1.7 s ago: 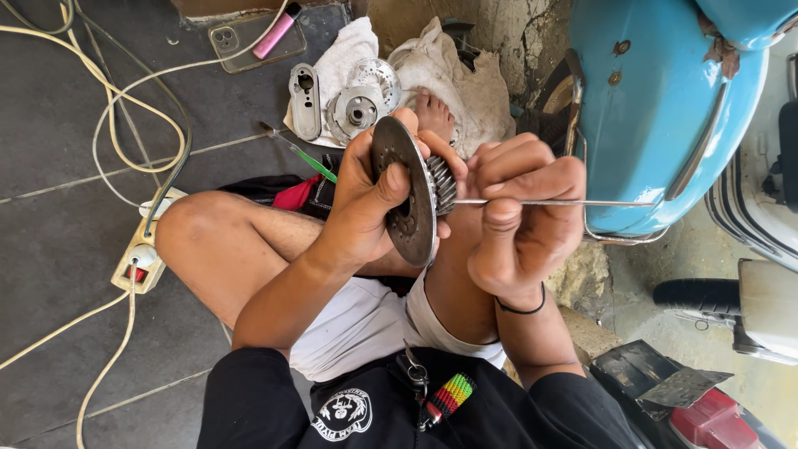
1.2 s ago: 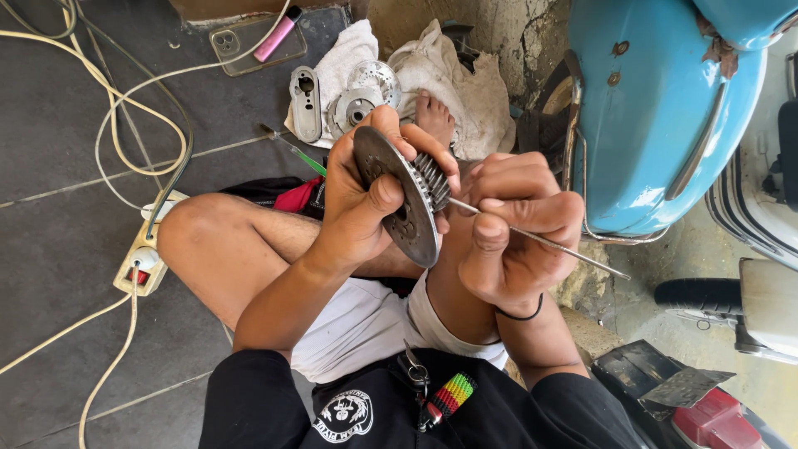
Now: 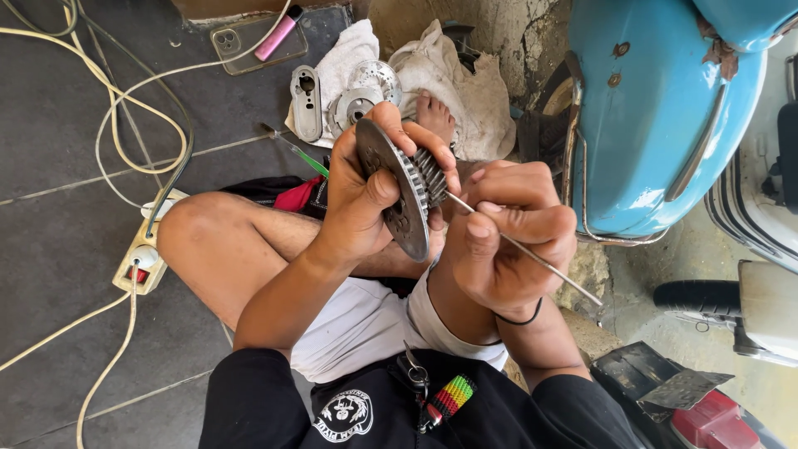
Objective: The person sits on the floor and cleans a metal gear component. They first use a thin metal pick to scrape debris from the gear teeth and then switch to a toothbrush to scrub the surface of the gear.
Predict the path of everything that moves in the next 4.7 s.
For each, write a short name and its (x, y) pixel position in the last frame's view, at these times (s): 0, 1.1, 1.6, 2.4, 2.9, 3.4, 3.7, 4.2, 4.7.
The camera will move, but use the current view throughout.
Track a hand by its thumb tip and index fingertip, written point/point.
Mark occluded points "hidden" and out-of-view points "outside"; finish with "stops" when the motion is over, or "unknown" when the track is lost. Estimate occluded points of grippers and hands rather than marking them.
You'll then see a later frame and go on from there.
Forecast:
thin metal pick: (524, 248) (521, 260) (524, 260) (528, 254) (525, 251) (542, 250) (533, 260) stops
left hand: (392, 189)/(404, 154) (396, 200)/(405, 160) (401, 211)/(406, 166) (400, 209)/(408, 164) (393, 188)/(412, 158) (376, 185)/(405, 157) (384, 192)/(406, 160) (404, 218)/(409, 169) (395, 212)/(410, 166)
right hand: (471, 212)/(499, 217) (467, 219)/(494, 224) (469, 222)/(497, 228) (472, 219)/(496, 225) (471, 226)/(496, 230) (490, 223)/(513, 220) (485, 232)/(510, 229) (482, 219)/(508, 219) (479, 226)/(503, 227)

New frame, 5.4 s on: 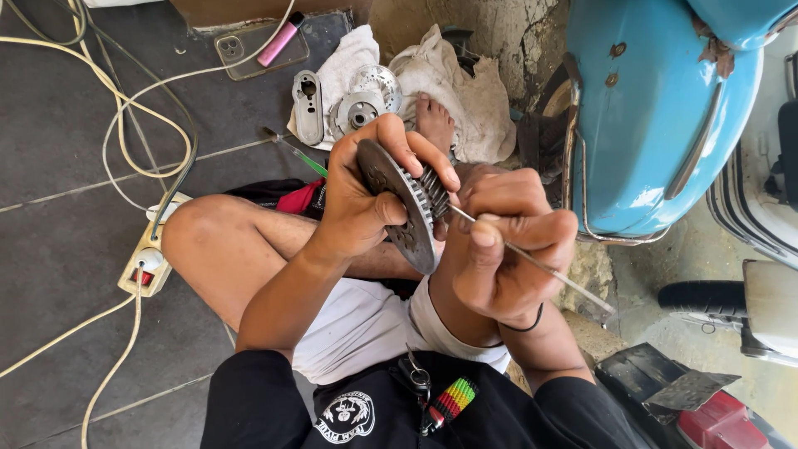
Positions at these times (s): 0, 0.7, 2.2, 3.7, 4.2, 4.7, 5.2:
thin metal pick: (531, 258) (544, 269) (525, 263) (515, 268) (526, 255) (530, 265) (529, 269)
right hand: (477, 225)/(507, 229) (491, 234)/(526, 239) (471, 229)/(497, 234) (461, 233)/(484, 238) (474, 222)/(508, 229) (481, 235)/(508, 236) (479, 231)/(504, 238)

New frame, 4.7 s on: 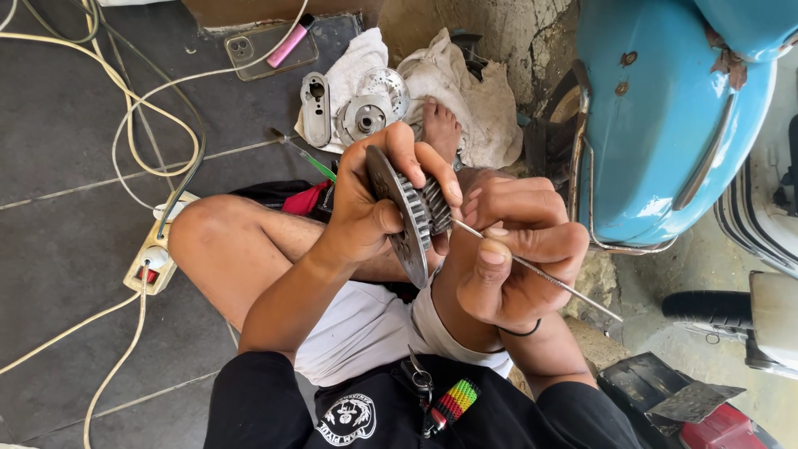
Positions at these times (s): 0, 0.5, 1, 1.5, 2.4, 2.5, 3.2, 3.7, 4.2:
left hand: (392, 224)/(411, 183) (398, 230)/(411, 183) (406, 245)/(412, 189) (414, 246)/(418, 192) (414, 242)/(420, 188) (407, 242)/(417, 188) (407, 233)/(416, 186) stops
right hand: (488, 238)/(515, 240) (486, 234)/(510, 241) (493, 239)/(518, 240) (491, 237)/(516, 241) (494, 231)/(519, 236) (474, 241)/(498, 247) (486, 236)/(510, 238) (493, 235)/(517, 239) (492, 237)/(521, 240)

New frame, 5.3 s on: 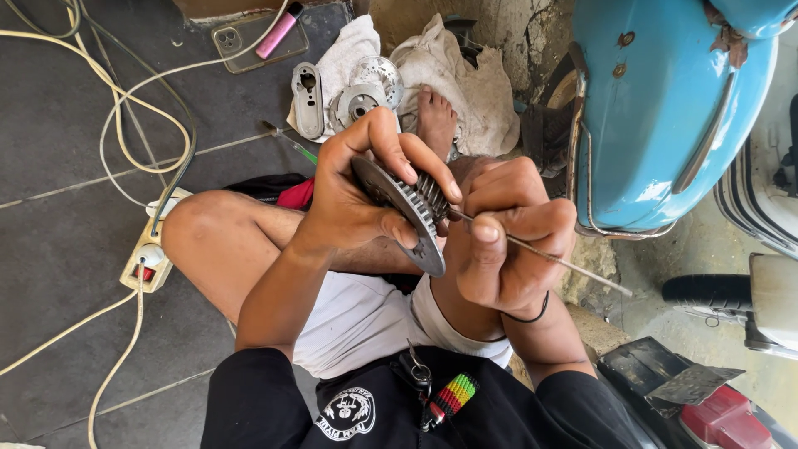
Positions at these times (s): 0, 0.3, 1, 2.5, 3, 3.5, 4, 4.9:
metal gear with round plate: (404, 212) (400, 211) (397, 163) (392, 162) (395, 166) (393, 169) (393, 170) (248, 129)
thin metal pick: (540, 252) (526, 265) (547, 199) (515, 218) (503, 235) (509, 235) (515, 243) (345, 146)
left hand: (401, 245)/(393, 175) (390, 245)/(389, 175) (356, 139)/(392, 117) (363, 137)/(379, 109) (366, 142)/(377, 111) (364, 147)/(376, 112) (366, 146)/(379, 114) (213, 133)/(226, 88)
right hand: (481, 218)/(498, 219) (463, 230)/(486, 236) (499, 180)/(509, 177) (471, 192)/(501, 193) (456, 207)/(494, 211) (471, 207)/(511, 211) (474, 216)/(520, 225) (355, 149)/(351, 145)

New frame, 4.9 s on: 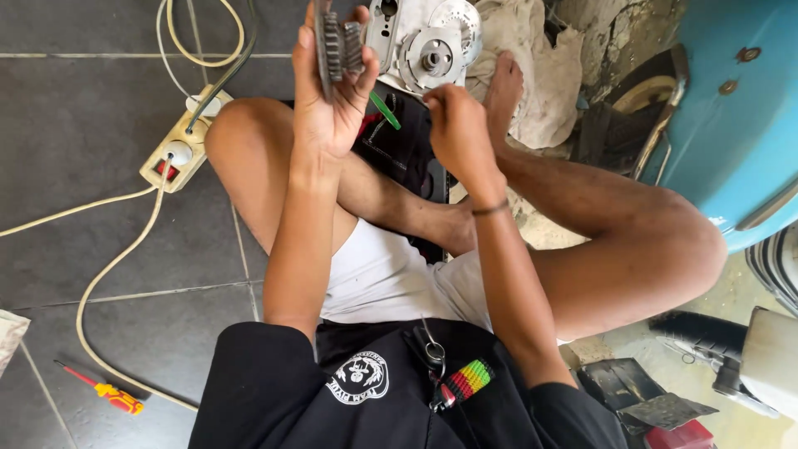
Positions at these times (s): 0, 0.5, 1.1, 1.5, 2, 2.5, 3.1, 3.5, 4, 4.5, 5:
metal gear with round plate: (337, 47) (308, 43) (333, 56) (339, 46) (422, 88) (508, 149) (520, 166) (521, 165) (521, 160) (510, 153) (520, 159)
thin metal pick: (424, 99) (402, 45) hidden hidden hidden hidden hidden hidden (505, 74) stops
green toothbrush: (379, 104) (379, 104) (389, 80) (396, 52) (662, 139) (793, 190) (785, 160) (778, 178) outside (797, 176) outside
left hand: (303, 39)/outside (270, 33)/outside (296, 39)/(320, 6) (303, 30)/outside (383, 64)/(410, 39) (486, 130)/(497, 94) (515, 159)/(509, 106) (509, 157)/(508, 107) (497, 135)/(512, 108) (472, 123)/(501, 107) (491, 139)/(511, 108)
right hand: (433, 105)/(430, 99) (403, 50)/(405, 49) (386, 72)/(399, 73) (419, 62)/(401, 52) outside/(669, 53) (795, 12)/outside (795, 40)/outside (773, 59)/(796, 143) outside outside outside

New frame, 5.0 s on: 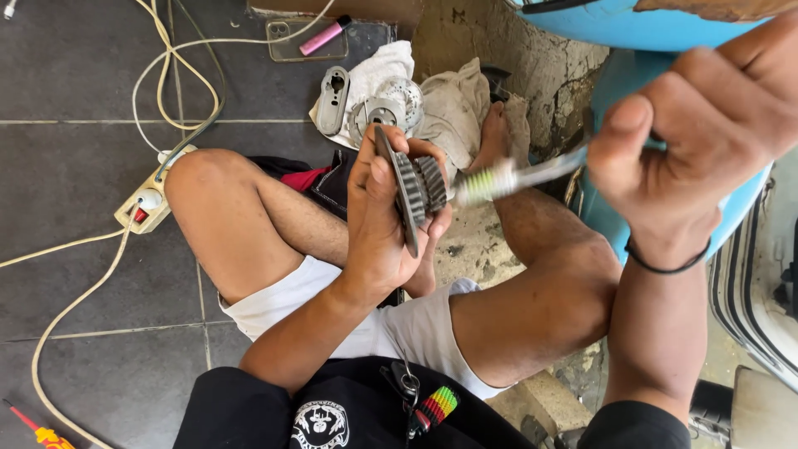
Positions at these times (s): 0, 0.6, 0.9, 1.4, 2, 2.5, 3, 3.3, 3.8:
metal gear with round plate: (408, 187) (417, 222) (414, 224) (406, 224) (413, 232) (414, 240) (413, 247) (408, 244) (410, 232)
green toothbrush: (577, 158) (558, 195) (539, 199) (536, 195) (540, 175) (536, 177) (522, 187) (531, 171) (527, 168)
left hand: (373, 168)/(400, 150) (384, 210)/(408, 187) (391, 219)/(405, 192) (383, 223)/(398, 207) (404, 249)/(406, 223) (407, 252)/(407, 235) (396, 230)/(414, 237) (387, 217)/(413, 234) (370, 182)/(403, 218)
right hand: (630, 94)/(661, 159) (593, 132)/(634, 189) (562, 133)/(608, 197) (555, 130)/(601, 191) (565, 107)/(612, 171) (557, 108)/(610, 171) (538, 118)/(586, 173) (550, 100)/(607, 163) (550, 167)/(488, 183)

